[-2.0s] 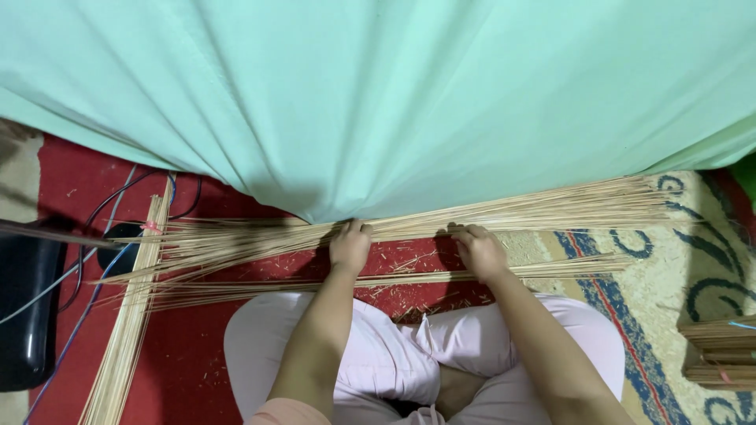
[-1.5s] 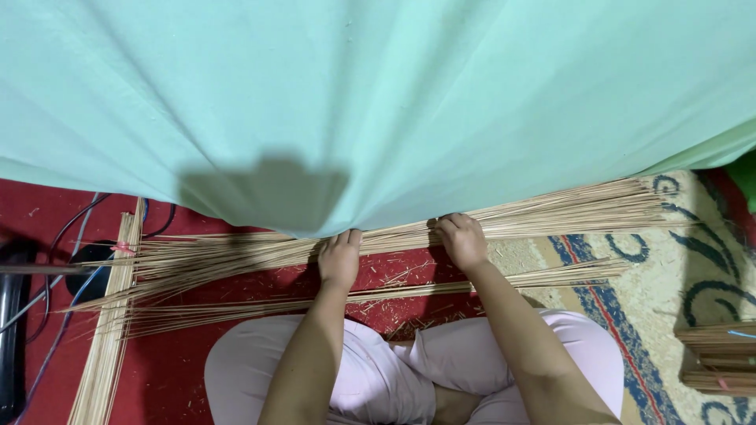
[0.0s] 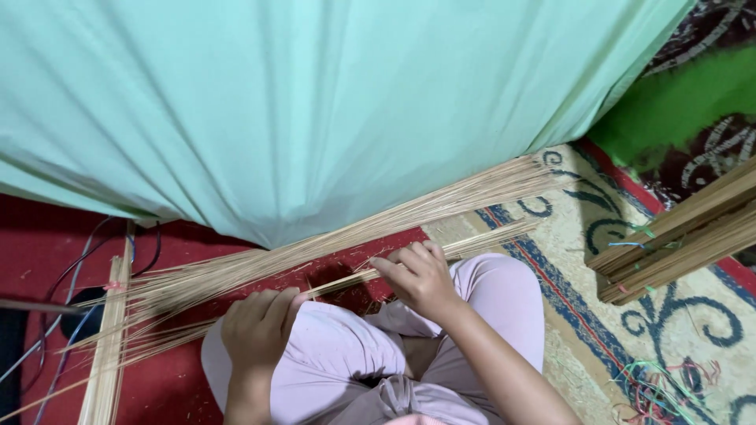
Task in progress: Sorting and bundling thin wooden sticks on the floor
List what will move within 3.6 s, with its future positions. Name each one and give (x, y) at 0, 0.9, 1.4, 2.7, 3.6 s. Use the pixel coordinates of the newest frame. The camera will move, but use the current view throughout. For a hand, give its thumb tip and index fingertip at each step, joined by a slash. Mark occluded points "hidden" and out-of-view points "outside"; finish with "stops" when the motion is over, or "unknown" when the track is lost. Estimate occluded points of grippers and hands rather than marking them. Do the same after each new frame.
thin wooden stick: (281, 303) (229, 338) (239, 349) (300, 303) (302, 316)
left hand: (301, 289)/(292, 292) (311, 304)/(293, 311) (365, 307)/(357, 306) (296, 304)/(293, 301) (312, 312)/(309, 310)
right hand: (379, 270)/(372, 257) (450, 258)/(447, 250) (398, 297)/(393, 288) (439, 268)/(437, 258) (420, 284)/(417, 279)

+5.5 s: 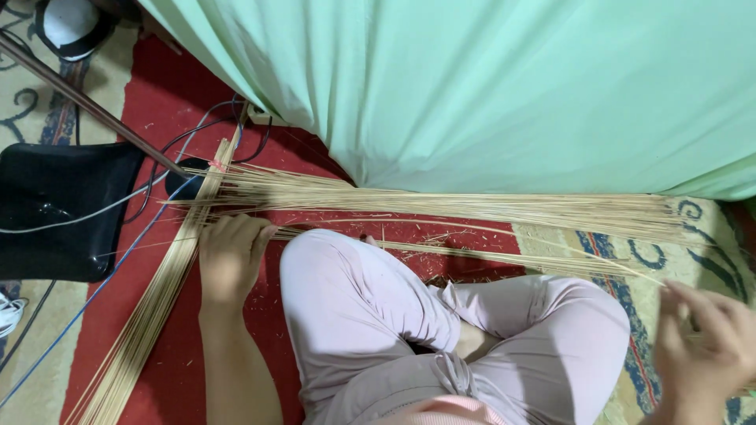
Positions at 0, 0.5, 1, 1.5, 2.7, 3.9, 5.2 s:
thin wooden stick: (396, 221) (459, 256) (403, 262) (347, 235) hidden hidden hidden
thin wooden stick: hidden hidden hidden hidden hidden (439, 206) (395, 249)
left hand: (278, 231)/(270, 230) (285, 232)/(273, 232) (290, 237)/(286, 242) (403, 244)/(399, 244) (390, 222)/(389, 220) (394, 206)/(386, 205) (352, 243)/(347, 232)

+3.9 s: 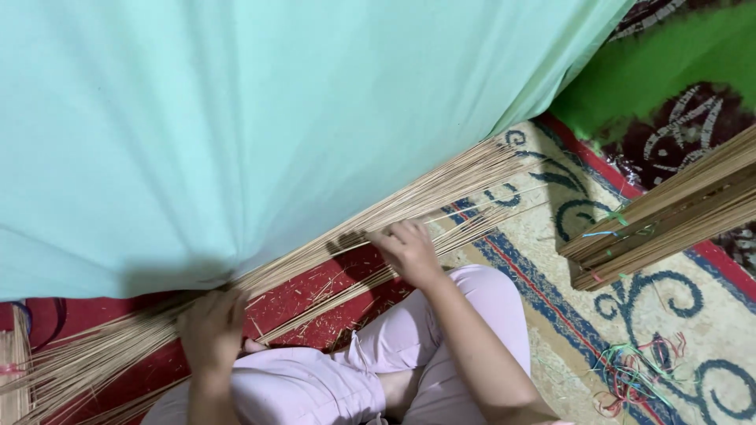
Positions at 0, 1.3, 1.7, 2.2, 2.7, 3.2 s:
thin wooden stick: (295, 267) outside outside outside outside outside
left hand: (245, 295)/(239, 297) outside outside outside outside outside
right hand: (375, 241)/(369, 234) (478, 324)/(477, 321) (410, 381)/(404, 379) (388, 400)/(376, 401) (400, 387)/(393, 388) (446, 326)/(445, 329)

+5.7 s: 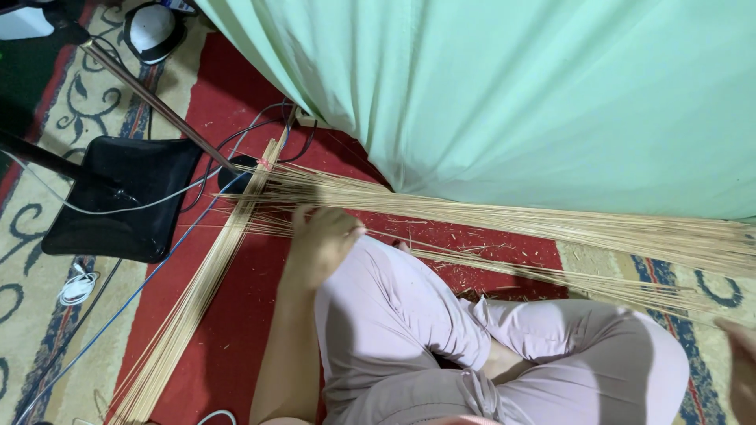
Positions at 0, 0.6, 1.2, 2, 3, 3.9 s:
thin wooden stick: hidden hidden hidden hidden (441, 219) (353, 257)
left hand: (365, 232)/(360, 229) (410, 250)/(408, 249) (407, 248)/(399, 244) (417, 219)/(418, 216) (398, 212)/(399, 208) (343, 261)/(344, 243)

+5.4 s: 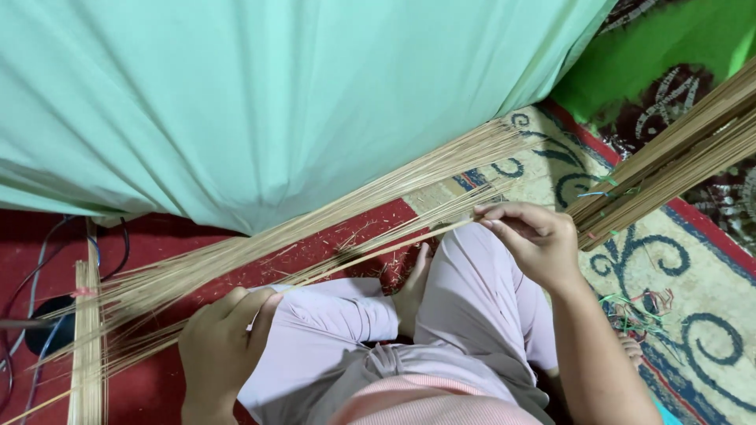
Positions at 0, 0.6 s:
thin wooden stick: (266, 295) (321, 294)
left hand: (272, 298)/(269, 297) (317, 298)/(319, 292)
right hand: (489, 224)/(486, 218) (511, 235)/(507, 224)

